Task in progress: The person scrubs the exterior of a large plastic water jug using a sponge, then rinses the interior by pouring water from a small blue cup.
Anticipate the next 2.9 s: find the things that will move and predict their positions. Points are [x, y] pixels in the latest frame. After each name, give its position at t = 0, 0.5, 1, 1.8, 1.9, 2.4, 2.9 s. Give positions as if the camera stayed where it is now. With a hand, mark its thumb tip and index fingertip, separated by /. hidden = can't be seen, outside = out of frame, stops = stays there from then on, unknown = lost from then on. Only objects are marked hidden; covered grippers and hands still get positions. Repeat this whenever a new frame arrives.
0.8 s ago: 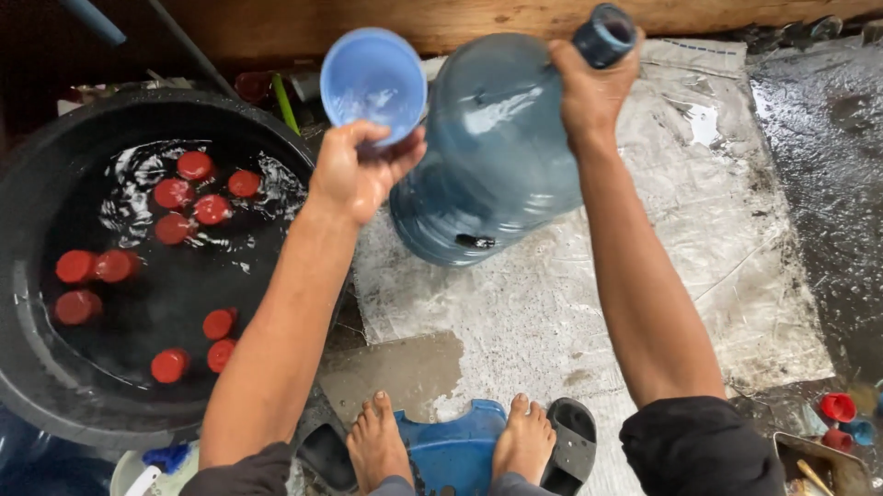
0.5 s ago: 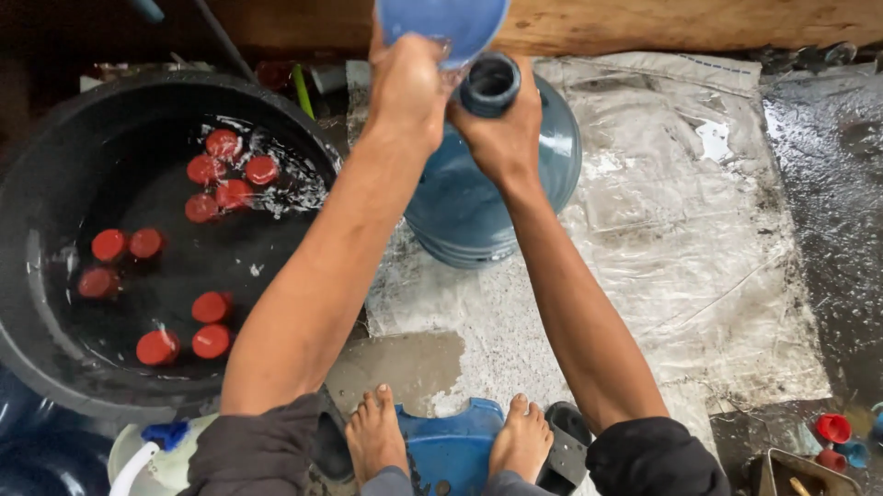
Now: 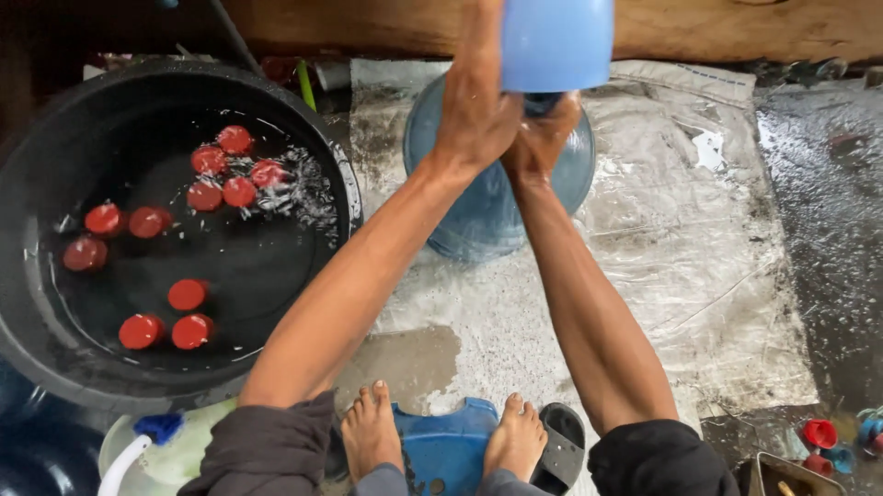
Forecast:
large blue plastic water jug: [494, 168] [592, 223] [574, 215] [471, 201] [472, 201] [514, 187] [551, 212]
small blue plastic cup: [556, 41] [290, 246] [293, 229] [459, 28] [475, 27] [293, 147] [239, 223]
left hand: [511, 70]/outside [282, 260]/[257, 248] [304, 253]/[297, 236] [435, 32]/[423, 4] [442, 31]/[429, 2] [307, 175]/[287, 159] [318, 264]/[304, 250]
right hand: [512, 80]/[538, 67] [758, 165]/[769, 173] [720, 127]/[737, 130] [421, 128]/[448, 69] [422, 123]/[438, 76] [544, 91]/[562, 73] [702, 150]/[713, 132]

